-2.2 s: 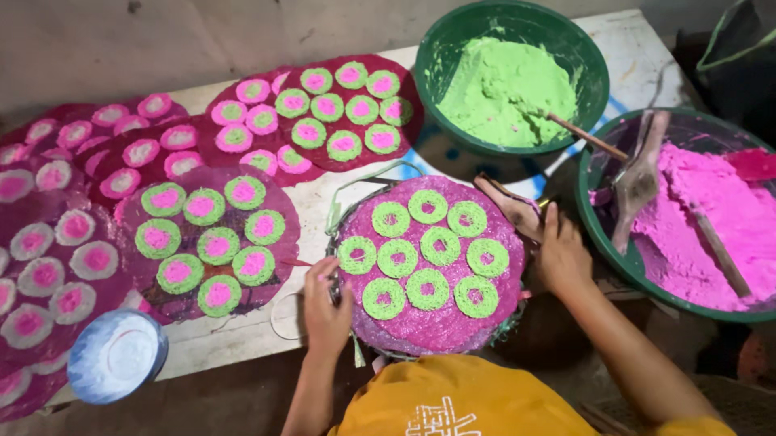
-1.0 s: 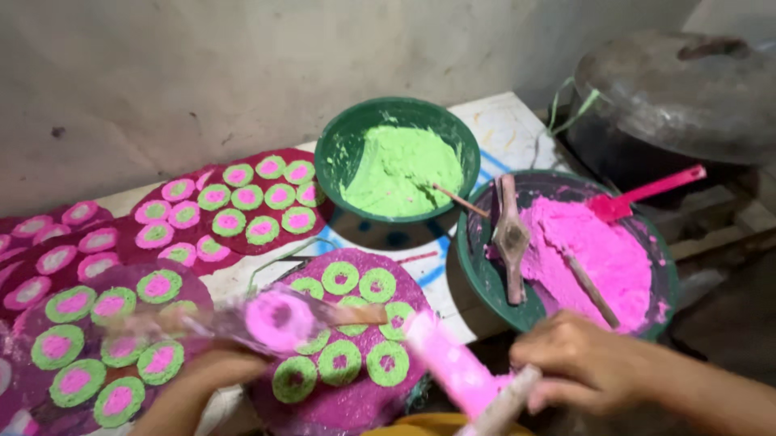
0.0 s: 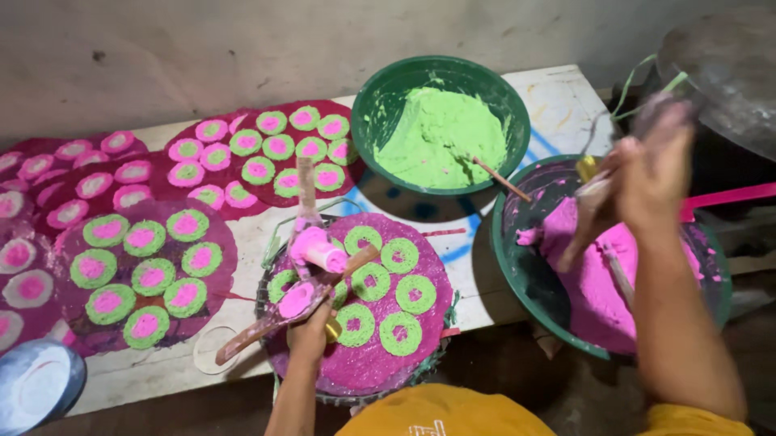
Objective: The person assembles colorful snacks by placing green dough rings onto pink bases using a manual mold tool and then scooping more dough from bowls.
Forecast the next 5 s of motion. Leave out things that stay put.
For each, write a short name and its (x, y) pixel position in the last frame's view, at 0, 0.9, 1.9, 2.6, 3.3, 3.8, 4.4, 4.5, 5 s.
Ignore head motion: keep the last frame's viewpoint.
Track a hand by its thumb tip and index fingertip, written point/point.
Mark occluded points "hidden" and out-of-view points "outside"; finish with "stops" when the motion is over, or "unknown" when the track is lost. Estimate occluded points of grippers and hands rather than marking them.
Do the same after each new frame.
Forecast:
wooden dough press with pink-stained plunger: (306, 281) (271, 283) (297, 280) (318, 246) (321, 285) (239, 261) (260, 274) (269, 273) (261, 289)
closed brown wooden dough press: (612, 188) hidden (432, 267) stops
flat wooden spatula with pink dough: (620, 276) (620, 276) hidden (573, 234) (406, 273) (266, 305) (284, 288) (263, 286) (224, 309)
left hand: (328, 301)/(326, 291) (291, 309)/(289, 298) (317, 303)/(318, 296) (334, 267)/(326, 253) (325, 299)/(323, 280) (249, 268)/(227, 250) (258, 272)/(226, 238) (272, 280)/(245, 242) (264, 301)/(259, 282)
right hand: (617, 153)/(647, 117) (439, 222)/(447, 215) (602, 229)/(602, 232) (612, 256)/(603, 242) (362, 316)/(329, 298) (312, 313)/(299, 287) (330, 284)/(327, 270) (313, 280)/(306, 270) (304, 293)/(287, 280)

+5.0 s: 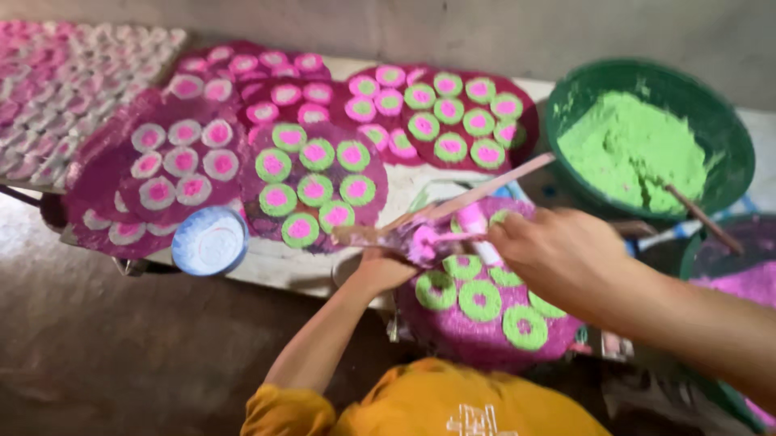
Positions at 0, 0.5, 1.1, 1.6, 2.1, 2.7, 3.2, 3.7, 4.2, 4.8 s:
wooden dough press with pink-stained plunger: (424, 236) (414, 221) (428, 191) (508, 261) (476, 295) (472, 256) (463, 263) (453, 253) (447, 217) (441, 223)
flat wooden spatula with pink dough: (461, 237) (458, 230) (463, 248) outside stops
left hand: (426, 247)/(423, 230) (424, 227)/(418, 211) (431, 207)/(414, 174) (491, 300)/(503, 280) (474, 316)/(474, 290) (426, 277)/(443, 224) (376, 219)/(394, 213) (367, 208)/(387, 209) (360, 171)/(381, 170) (367, 167)/(385, 171)
right hand: (520, 253)/(502, 235) (514, 266)/(504, 242) (501, 279)/(494, 257) (714, 296)/(765, 256) (548, 313)/(553, 251) (530, 268)/(485, 293) (500, 275)/(494, 309) (480, 272)/(491, 308) (479, 229)/(488, 266) (469, 233)/(474, 262)

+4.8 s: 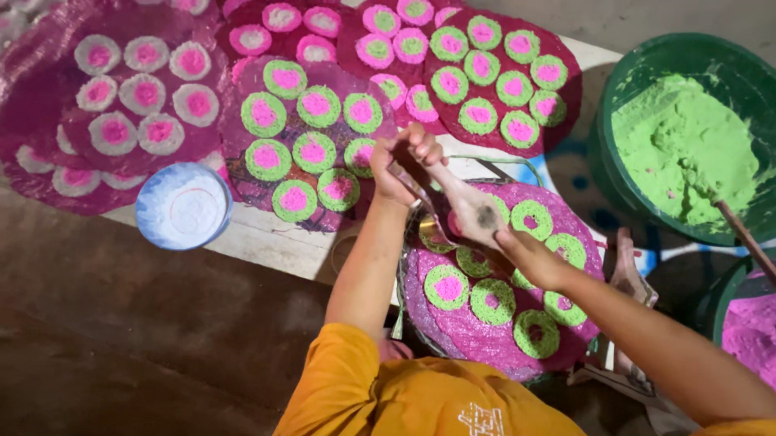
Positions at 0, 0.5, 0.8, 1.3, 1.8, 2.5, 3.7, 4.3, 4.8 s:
wooden dough press with pink-stained plunger: (474, 213) (516, 224) (516, 227) (525, 222) (539, 281) (533, 277) (584, 296) (605, 275) (595, 247)
left hand: (388, 136)/(412, 144) (437, 152)/(449, 159) (434, 156)/(448, 165) (459, 210)/(464, 213) (449, 202)/(495, 193) (451, 195)/(465, 216) (524, 196)/(537, 220) (537, 181)/(546, 205) (530, 150)/(542, 173)
right hand: (504, 225)/(499, 251) (544, 244)/(543, 268) (541, 247)/(539, 273) (560, 245)/(552, 275) (578, 290)/(553, 320) (559, 294)/(555, 316) (611, 316)/(592, 342) (640, 296)/(630, 308) (623, 267)/(608, 283)

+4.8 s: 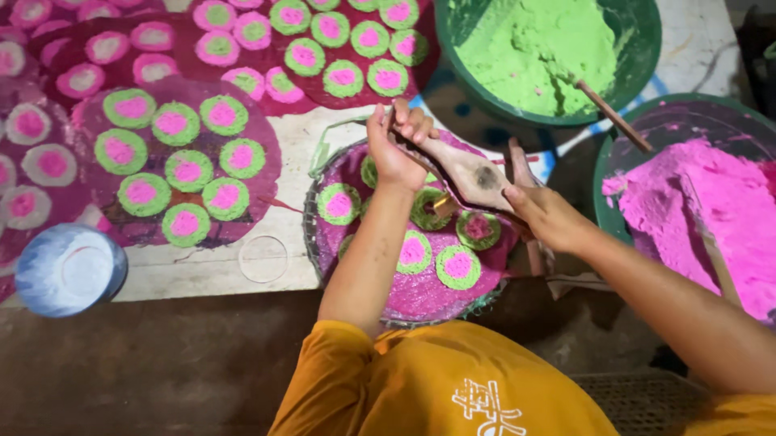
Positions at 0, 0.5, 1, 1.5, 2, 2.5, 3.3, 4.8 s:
wooden dough press with pink-stained plunger: (475, 179) (449, 181) (457, 169) (416, 157) (389, 151) (398, 137) (470, 129) (515, 258)
left hand: (380, 107)/(400, 125) (353, 128)/(372, 143) (407, 168)/(423, 182) (347, 107)/(360, 114) (320, 99)/(330, 116) (337, 115)/(353, 115) (410, 170)/(416, 127) (470, 292)/(484, 282)
right hand: (507, 188)/(509, 207) (476, 189)/(478, 196) (489, 181)/(497, 211) (460, 158)/(464, 195) (416, 150)/(428, 165) (428, 140)/(438, 163) (491, 172)/(493, 173) (630, 273)/(649, 249)

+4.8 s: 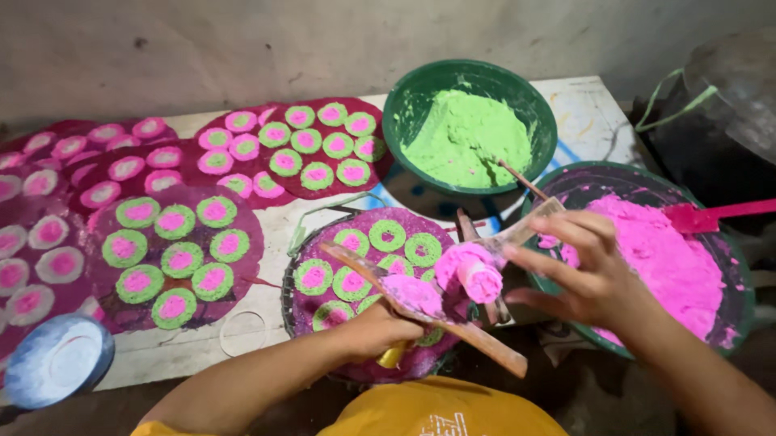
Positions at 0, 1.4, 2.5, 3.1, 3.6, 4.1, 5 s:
wooden dough press with pink-stained plunger: (443, 291) (347, 282) (385, 259) (363, 269) (347, 261) (324, 240) (345, 227)
flat wooden spatula with pink dough: hidden (615, 269) (412, 265) (373, 276) (362, 278) (347, 244) (402, 247)
left hand: (420, 335)/(432, 326) (359, 320)/(362, 310) (396, 283)/(392, 263) (362, 282)/(364, 271) (348, 263)/(349, 241) (328, 236)/(305, 212) (354, 241)/(302, 185)
right hand: (516, 283)/(511, 255) (623, 282)/(625, 271) (455, 271)/(452, 260) (408, 289)/(388, 271) (399, 284)/(388, 267) (384, 281)/(364, 246) (425, 279)/(412, 257)

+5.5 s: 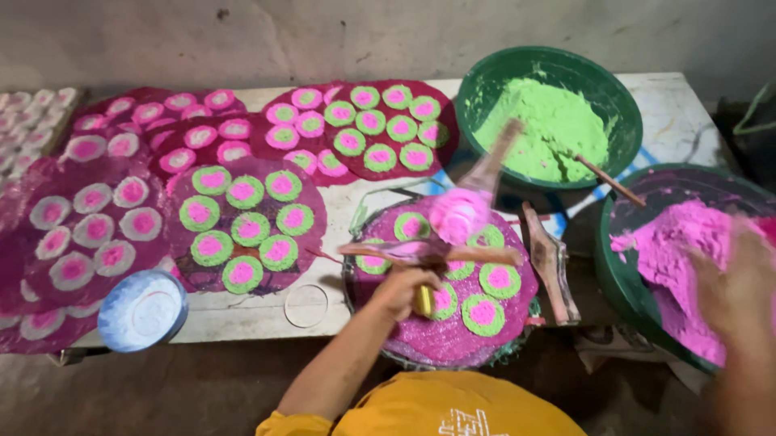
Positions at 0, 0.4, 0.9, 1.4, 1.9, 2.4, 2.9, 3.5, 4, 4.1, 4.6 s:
wooden dough press with pink-stained plunger: (439, 242) (465, 287) (435, 298) (509, 254) (555, 237) (492, 267) (475, 257) (489, 231) (470, 222) (475, 220) (487, 217)
flat wooden spatula with pink dough: (604, 273) (739, 313) stops
round tray with pink mat and green dough rings: (439, 281) (439, 281) (439, 281) (429, 289) (418, 285) (397, 269) stops
left hand: (436, 280)/(438, 267) (463, 318)/(467, 291) (441, 316)/(453, 297) (385, 350)/(353, 342) (343, 292)/(332, 258) (377, 206)/(425, 188) (399, 210)/(409, 216) (402, 183)/(415, 177) (403, 176)/(412, 177) (403, 176)/(412, 177) (429, 199)/(446, 206)
right hand: (665, 245)/(706, 212) (532, 268)/(554, 206) (450, 331)/(449, 259) (495, 326)/(491, 281) (542, 302)/(530, 275) (528, 272)/(509, 305) (508, 277)/(517, 303) (520, 248)/(510, 278) (500, 234)/(511, 262) (502, 231)/(514, 261) (514, 226)/(513, 255)

